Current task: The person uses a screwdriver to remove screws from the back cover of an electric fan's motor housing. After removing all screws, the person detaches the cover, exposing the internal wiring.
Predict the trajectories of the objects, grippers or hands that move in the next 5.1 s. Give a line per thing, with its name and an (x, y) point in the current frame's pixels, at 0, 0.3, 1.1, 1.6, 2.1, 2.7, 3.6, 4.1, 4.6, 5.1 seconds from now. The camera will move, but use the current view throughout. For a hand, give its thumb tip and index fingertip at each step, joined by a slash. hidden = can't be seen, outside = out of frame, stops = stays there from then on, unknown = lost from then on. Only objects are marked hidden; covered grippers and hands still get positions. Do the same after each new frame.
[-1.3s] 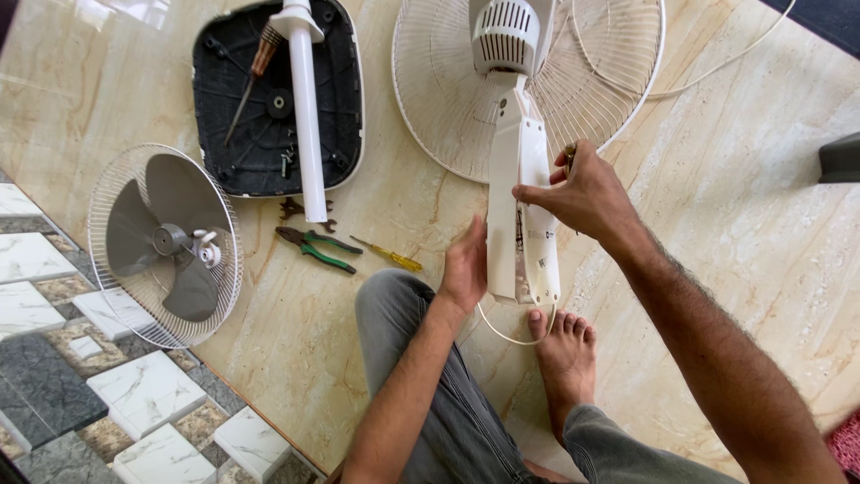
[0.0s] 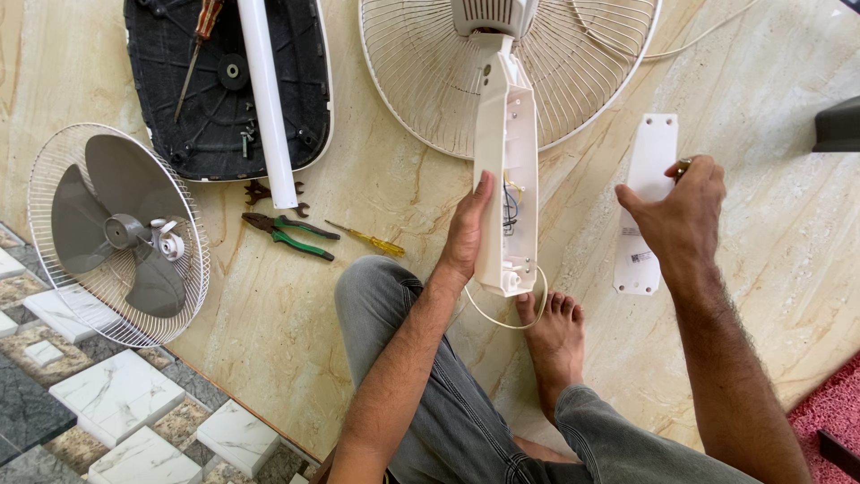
screwdriver with thick yellow handle: (681, 171) (691, 186) (742, 233) (734, 234) (727, 225) stops
left hand: (483, 178)/(513, 195) (475, 175)/(511, 189) (471, 173)/(503, 177) stops
right hand: (617, 193)/(676, 171) (630, 207)/(683, 192) (718, 215)/(726, 214) (684, 233)/(705, 218) (538, 313)/(529, 292) (539, 313)/(530, 292) (611, 235)/(666, 206) (624, 232)/(639, 216) (661, 227)/(662, 216) (656, 225)/(682, 214)

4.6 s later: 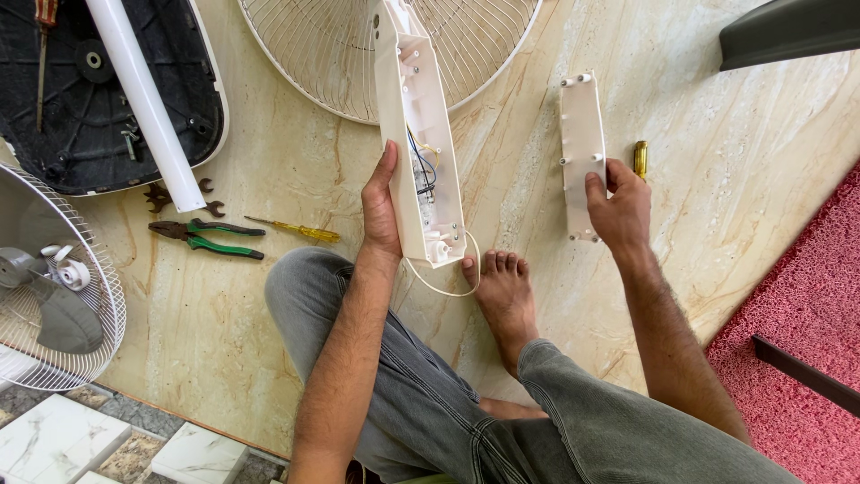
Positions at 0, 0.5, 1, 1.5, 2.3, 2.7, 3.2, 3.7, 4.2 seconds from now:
white plastic back cover: (583, 156) (582, 153) (575, 151) (593, 150) (657, 148) (662, 70) (679, 69) stops
right hand: (590, 174)/(590, 163) (585, 173)/(608, 158) (554, 169)/(602, 140) (577, 165)/(616, 142) (692, 155)/(652, 132) (646, 131)/(664, 100) (616, 103)/(630, 85) (574, 146)/(551, 141) (612, 170)/(590, 149)

